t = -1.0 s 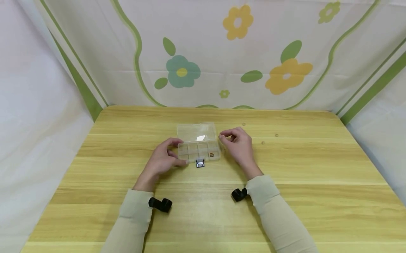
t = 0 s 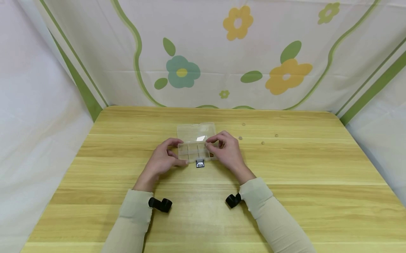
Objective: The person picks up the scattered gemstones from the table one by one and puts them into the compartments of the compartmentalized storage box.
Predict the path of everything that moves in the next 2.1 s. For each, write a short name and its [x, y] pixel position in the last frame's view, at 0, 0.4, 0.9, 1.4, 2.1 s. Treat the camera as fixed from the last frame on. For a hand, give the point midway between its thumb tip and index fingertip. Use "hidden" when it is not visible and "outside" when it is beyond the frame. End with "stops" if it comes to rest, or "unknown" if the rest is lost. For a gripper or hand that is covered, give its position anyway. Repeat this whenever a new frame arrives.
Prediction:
right hand: [206, 144] [205, 145] [205, 146] [207, 145] [223, 138]

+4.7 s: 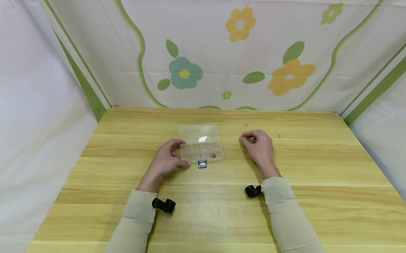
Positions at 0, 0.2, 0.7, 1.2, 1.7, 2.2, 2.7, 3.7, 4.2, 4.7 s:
gray-purple gemstone: [240, 138] [235, 138] [222, 142] [209, 148] [206, 152] stops
right hand: [242, 137] [237, 137] [222, 142] [210, 149] [207, 153] [207, 154] [210, 151] [251, 138] [266, 138] [268, 140]

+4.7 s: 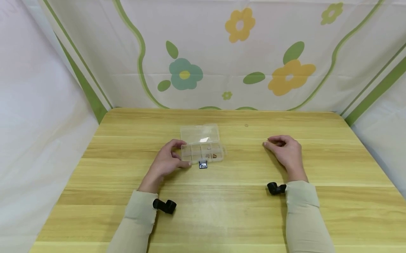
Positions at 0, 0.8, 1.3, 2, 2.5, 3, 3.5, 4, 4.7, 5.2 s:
yellow gemstone: [265, 143] [266, 144] [263, 144] [256, 142] [247, 141] [237, 141] [229, 143] [224, 143] [219, 144] [215, 146]
right hand: [268, 141] [269, 142] [267, 142] [259, 140] [250, 140] [238, 140] [230, 142] [225, 143] [219, 144] [215, 146]

